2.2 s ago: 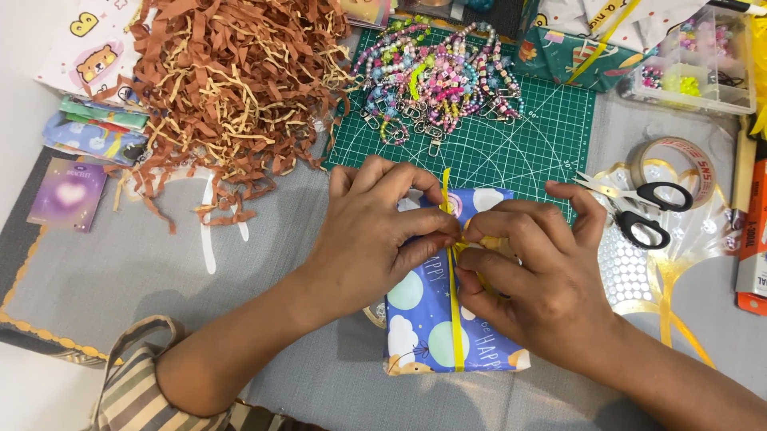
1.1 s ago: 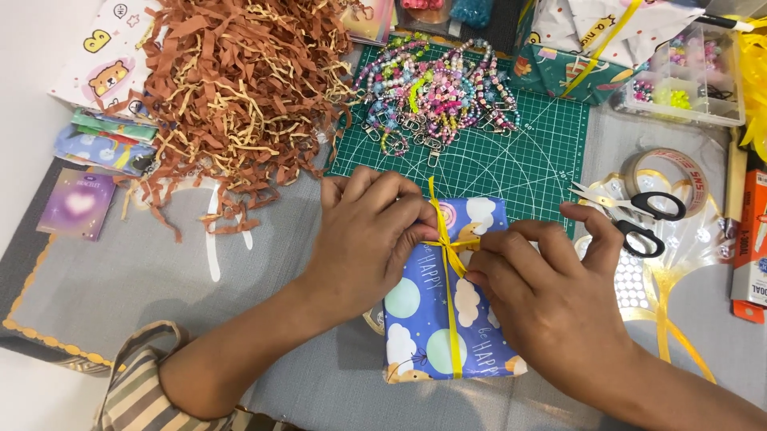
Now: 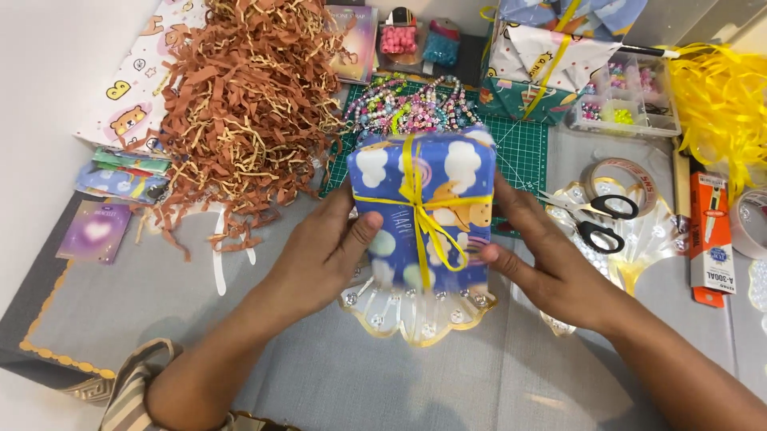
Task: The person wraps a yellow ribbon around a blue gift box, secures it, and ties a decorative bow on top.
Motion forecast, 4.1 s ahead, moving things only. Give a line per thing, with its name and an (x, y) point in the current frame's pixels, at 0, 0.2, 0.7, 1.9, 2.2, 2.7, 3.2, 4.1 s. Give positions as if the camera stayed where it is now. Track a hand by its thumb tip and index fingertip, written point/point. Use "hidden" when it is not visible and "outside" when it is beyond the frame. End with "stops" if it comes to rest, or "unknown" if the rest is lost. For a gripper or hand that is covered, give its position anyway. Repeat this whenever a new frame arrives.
blue patterned gift box: (422, 213) (448, 196) (446, 205) (420, 163) (422, 166) (426, 169) (410, 174) (423, 179)
yellow ribbon strand: (417, 208) (444, 207) (442, 189) (412, 152) (416, 159) (422, 167) (395, 178) (410, 173)
left hand: (378, 216)/(384, 194) (389, 216)/(378, 152) (400, 228)/(378, 165) (399, 216)/(381, 161) (403, 224)/(383, 163) (405, 227)/(383, 162) (388, 223)/(380, 174) (400, 228)/(391, 176)
right hand: (485, 257)/(486, 178) (460, 269)/(481, 195) (455, 269)/(470, 195) (493, 175)/(491, 125) (495, 175)/(487, 139) (494, 184)/(501, 153) (499, 188)/(504, 160) (500, 185)/(505, 139)

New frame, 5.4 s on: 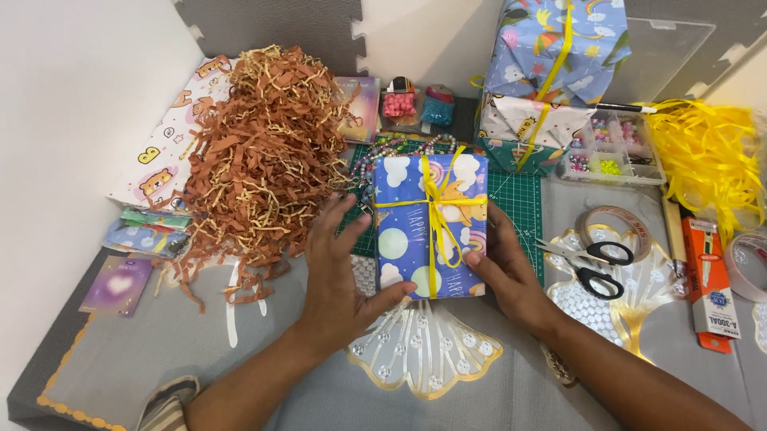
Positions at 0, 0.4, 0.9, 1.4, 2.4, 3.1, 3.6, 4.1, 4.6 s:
blue patterned gift box: (431, 225) (410, 251) (405, 261) (422, 232) (431, 214) (442, 185) outside outside outside
yellow ribbon strand: (433, 204) (407, 229) (400, 236) (421, 213) (439, 194) (449, 160) outside outside outside
left hand: (411, 285)/(370, 216) (394, 269)/(394, 228) (379, 263)/(371, 213) (380, 262)/(363, 196) (423, 298)/(365, 217) (423, 309)/(366, 216) (397, 265)/(386, 230) stops
right hand: (468, 259)/(479, 200) (447, 285)/(458, 217) (447, 288)/(453, 222) (452, 272)/(471, 205) (457, 267)/(486, 199) (485, 267)/(508, 186) outside outside (515, 50)/outside

